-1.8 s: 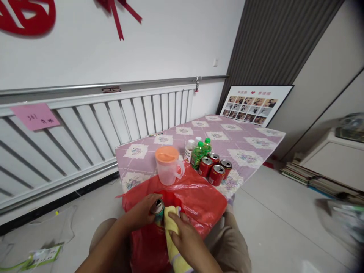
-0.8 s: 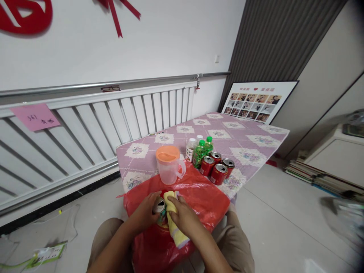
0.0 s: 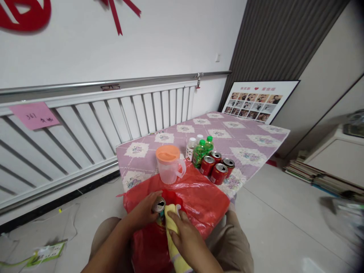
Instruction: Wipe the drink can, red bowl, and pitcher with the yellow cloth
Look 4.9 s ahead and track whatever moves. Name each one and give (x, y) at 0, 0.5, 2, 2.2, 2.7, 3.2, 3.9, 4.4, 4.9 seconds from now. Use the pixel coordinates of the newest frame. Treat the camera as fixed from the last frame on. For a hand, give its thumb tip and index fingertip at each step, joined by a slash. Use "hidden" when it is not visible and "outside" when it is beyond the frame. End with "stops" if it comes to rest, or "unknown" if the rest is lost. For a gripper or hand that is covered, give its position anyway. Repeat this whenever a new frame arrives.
yellow cloth: (175, 240) (178, 235) (176, 226) (173, 215) (175, 236) (173, 224) (172, 236) (188, 230) (188, 226)
right hand: (175, 233)/(167, 213) (177, 227)/(171, 207) (173, 216)/(168, 200) (171, 206)/(166, 193) (173, 226)/(167, 208) (171, 214)/(167, 199) (173, 240)/(168, 219) (188, 226)/(186, 210) (190, 222)/(187, 206)

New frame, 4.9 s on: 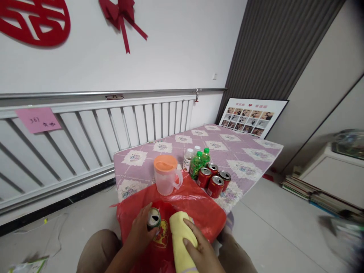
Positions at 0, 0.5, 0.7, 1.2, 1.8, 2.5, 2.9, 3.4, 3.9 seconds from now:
teal drink can: (154, 220) (153, 221) (153, 220) (153, 220) (153, 219) (198, 201) (204, 192) (203, 190) (204, 189)
yellow cloth: (183, 242) (193, 221) (192, 224) (192, 224) (192, 226) stops
right hand: (185, 237)/(183, 219) (191, 212)/(190, 198) (192, 216)/(190, 204) (194, 217)/(190, 205) (193, 216)/(190, 204) (207, 205)/(204, 200) (219, 203)/(214, 199) stops

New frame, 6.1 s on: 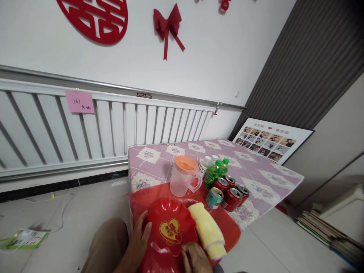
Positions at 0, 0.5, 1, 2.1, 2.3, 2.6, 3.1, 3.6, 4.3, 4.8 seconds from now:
left hand: (148, 222)/(147, 212) (150, 228)/(148, 212) (151, 231)/(150, 214) (152, 232)/(149, 214) (152, 232)/(148, 214) (153, 231)/(148, 214) (153, 230)/(149, 213) (152, 231)/(148, 214) (152, 231)/(148, 215) (151, 226)/(150, 213)

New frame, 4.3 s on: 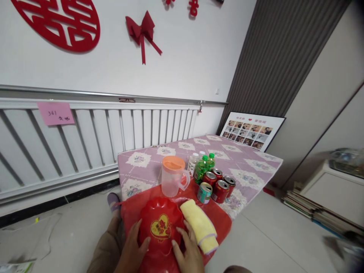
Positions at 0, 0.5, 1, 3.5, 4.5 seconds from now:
left hand: (144, 236)/(140, 221) (143, 232)/(141, 219) (135, 201)/(136, 197) (146, 255)/(144, 225) (153, 218)/(149, 196)
right hand: (176, 239)/(177, 229) (178, 237)/(178, 227) (178, 236)/(178, 228) (179, 238)/(178, 230) (187, 217)/(191, 201)

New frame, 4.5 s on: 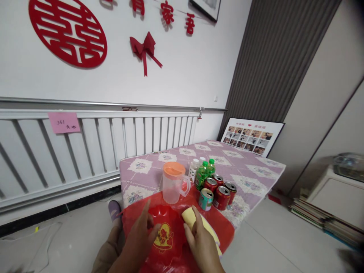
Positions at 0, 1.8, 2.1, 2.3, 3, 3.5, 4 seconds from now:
left hand: (154, 224)/(150, 201) (147, 214)/(148, 208) (147, 216)/(148, 209) (148, 217)/(148, 209) (148, 215)/(147, 209) (147, 214)/(147, 210) unknown
right hand: (188, 223)/(191, 206) (195, 234)/(193, 218) (195, 234)/(193, 218) (194, 235)/(193, 218) (193, 214)/(195, 201) (184, 184)/(183, 184) (187, 185)/(186, 189)

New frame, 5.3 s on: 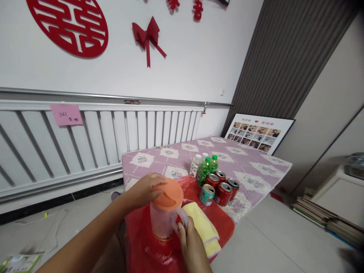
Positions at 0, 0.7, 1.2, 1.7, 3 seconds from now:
orange pitcher lid: (167, 194) (168, 195) (168, 195) (167, 195) (166, 185)
left hand: (160, 190)/(168, 184) (168, 195)/(168, 194) (169, 194)/(167, 193) (169, 191)/(167, 192) (170, 176)/(169, 181)

